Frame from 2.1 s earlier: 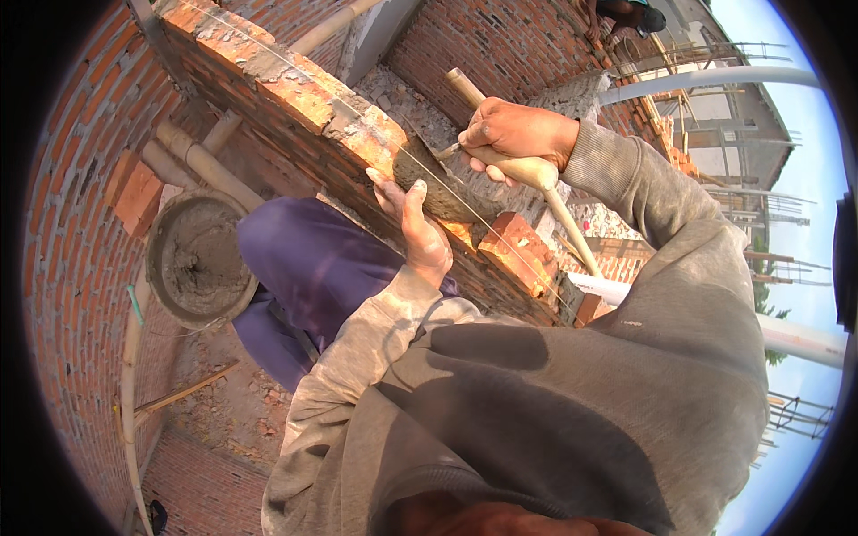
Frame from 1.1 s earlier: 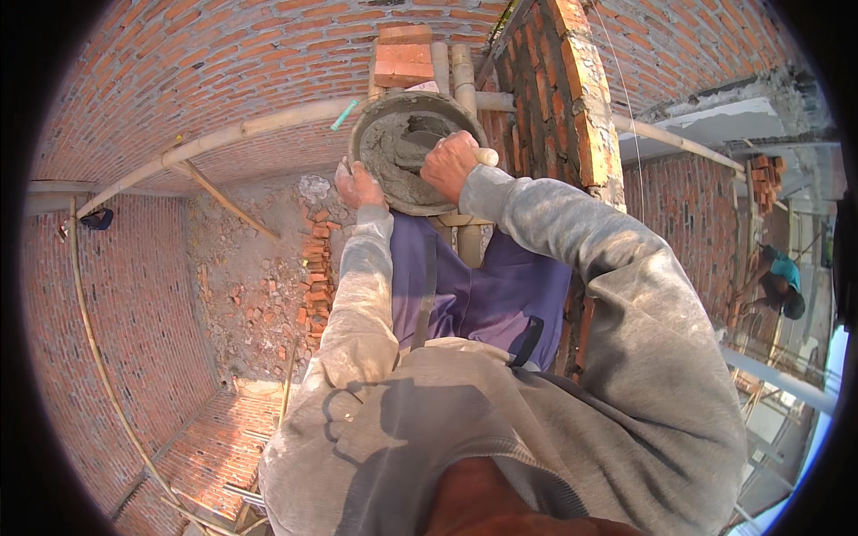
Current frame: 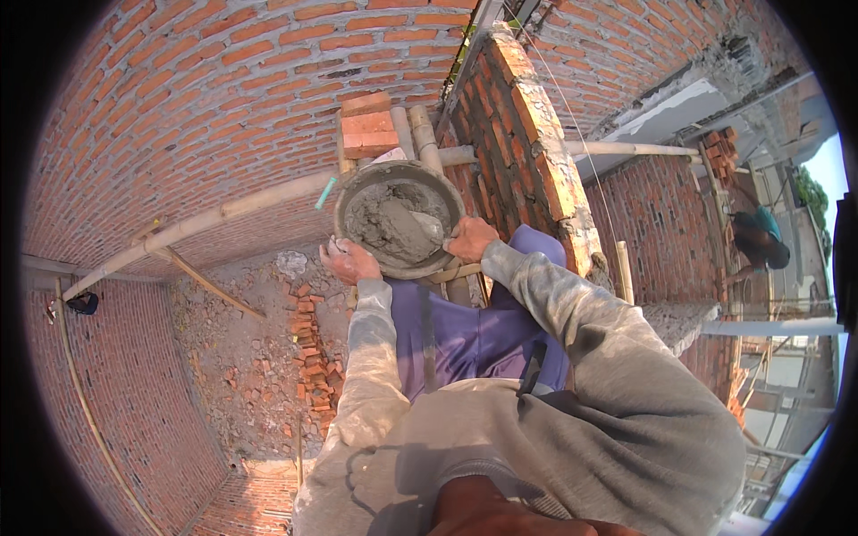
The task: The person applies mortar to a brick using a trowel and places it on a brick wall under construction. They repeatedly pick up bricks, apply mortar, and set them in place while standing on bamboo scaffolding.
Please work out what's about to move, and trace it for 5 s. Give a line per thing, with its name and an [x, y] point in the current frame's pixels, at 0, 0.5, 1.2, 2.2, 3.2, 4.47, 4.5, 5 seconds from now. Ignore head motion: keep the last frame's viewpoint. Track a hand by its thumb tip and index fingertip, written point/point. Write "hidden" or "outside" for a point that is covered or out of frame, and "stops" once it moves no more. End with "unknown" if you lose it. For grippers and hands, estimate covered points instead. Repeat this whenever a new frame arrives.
steel trowel with wooden handle: [424, 229] [498, 164] [621, 251] [636, 196] [423, 181] [644, 181] [658, 186] [626, 171]
left hand: [339, 240]/[331, 238] [347, 227]/[323, 225] [575, 227]/[555, 206] [502, 238]/[456, 200] [339, 247]/[332, 243] [405, 198]/[380, 184] [430, 188]/[405, 171] [551, 162]/[530, 148]
right hand: [448, 244]/[457, 234] [547, 208]/[547, 228] [632, 294]/[635, 293] [680, 240]/[677, 222] [456, 210]/[451, 205] [664, 225]/[652, 234] [676, 231]/[666, 242] [633, 209]/[636, 212]

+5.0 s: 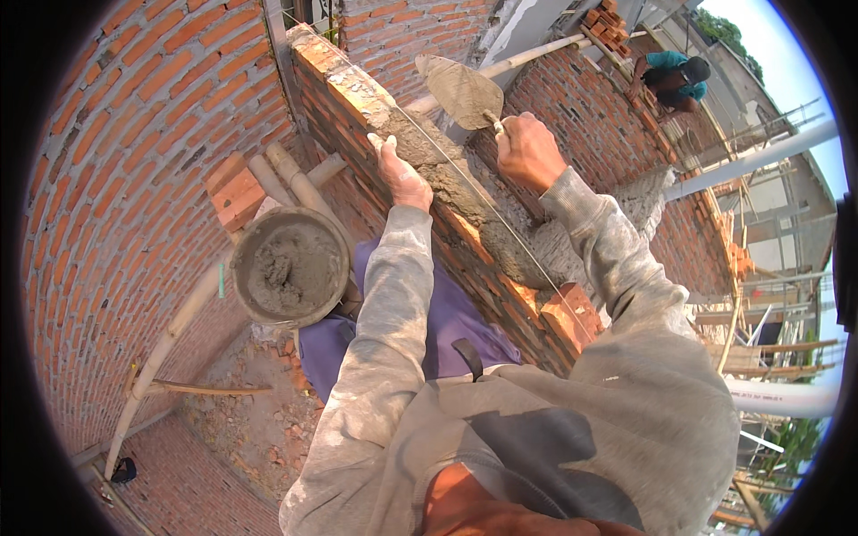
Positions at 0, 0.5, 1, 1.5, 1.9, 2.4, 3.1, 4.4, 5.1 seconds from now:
steel trowel with wooden handle: [472, 100] [485, 179] [527, 134] [409, 132] [499, 207] [552, 254] [598, 196] [519, 198] [424, 100]
left hand: [387, 138]/[369, 133] [394, 138]/[370, 125] [384, 127]/[365, 116] [351, 149]/[361, 149] [397, 165]/[408, 162] [410, 175]/[410, 183] [492, 273]/[490, 273] [518, 299]/[513, 301] [285, 303]/[285, 300]
right hand: [498, 136]/[506, 136] [519, 185]/[533, 191] [581, 174]/[572, 183] [457, 117]/[461, 105] [556, 205]/[565, 196] [612, 251]/[621, 243] [625, 237]/[638, 245] [555, 183]/[568, 170] [470, 85]/[485, 79]

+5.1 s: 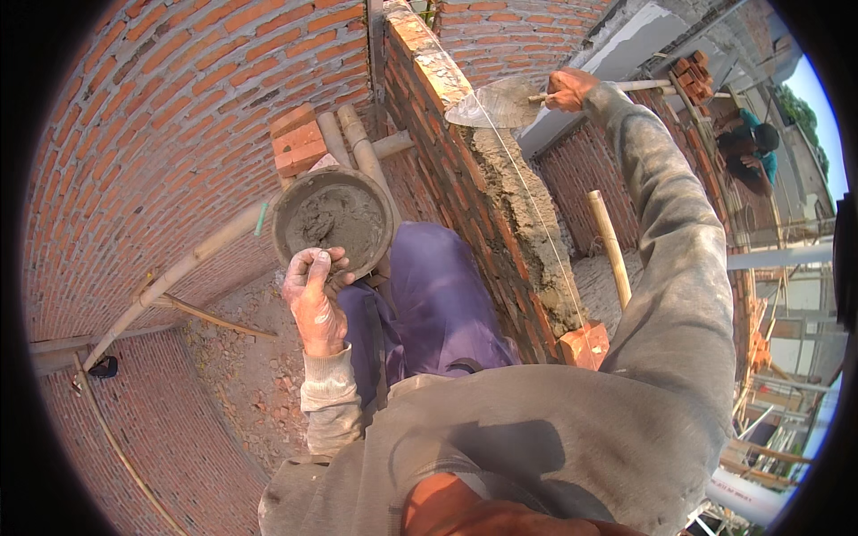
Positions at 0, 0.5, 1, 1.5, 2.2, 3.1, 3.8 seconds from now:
steel trowel with wooden handle: [504, 103] [519, 86] [679, 147] [604, 121] [679, 194] [566, 224] [614, 263]
red clay brick: [300, 147] [300, 147] [298, 144] [340, 150] [659, 272] [549, 281] [547, 276]
left hand: [318, 256]/[319, 253] [271, 175]/[261, 163] [280, 165]/[278, 153] [325, 182]/[325, 175] [580, 348]/[561, 342] [556, 293]/[528, 285] [551, 289]/[529, 284]
right hand: [552, 101]/[567, 99] [575, 72]/[577, 62] [696, 186]/[692, 205] [607, 174]/[595, 162] [685, 267]/[671, 255] [565, 280]/[571, 280] [643, 326]/[641, 317]

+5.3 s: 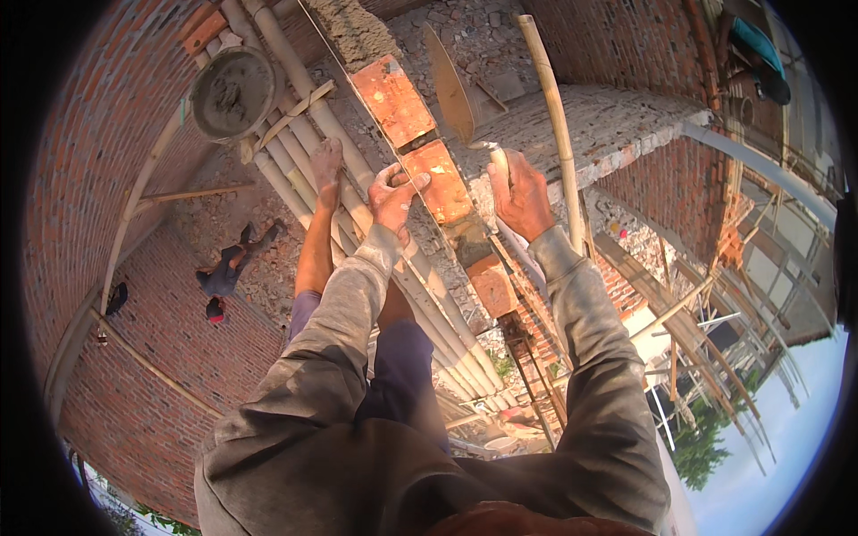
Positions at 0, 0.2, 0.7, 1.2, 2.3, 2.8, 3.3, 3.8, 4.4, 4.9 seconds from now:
steel trowel with wooden handle: [454, 103] [434, 111] [460, 99] [431, 104] [297, 155] [243, 94] [259, 100] [237, 118] [254, 90] [263, 93]
round mortar bucket: [232, 94] [232, 94] [232, 94] [232, 94] [232, 94] [248, 105] [240, 99] [254, 101] [262, 89] [271, 81]
left hand: [423, 173]/[404, 162] [435, 182]/[415, 172] [385, 120]/[351, 105] [387, 95]/[362, 70] [202, 116]/[190, 117] [196, 95]/[192, 105] [196, 112]/[196, 116] [222, 141]/[230, 138] [219, 126]/[224, 123] [230, 120]/[237, 119]
right hand: [491, 168]/[496, 154] [483, 174]/[490, 157] [490, 163]/[493, 148] [468, 165]/[470, 145] [341, 220]/[339, 194] [258, 104]/[261, 93] [270, 115]/[276, 99] [259, 130]/[266, 122] [284, 119]/[283, 111] [284, 114]/[290, 113]

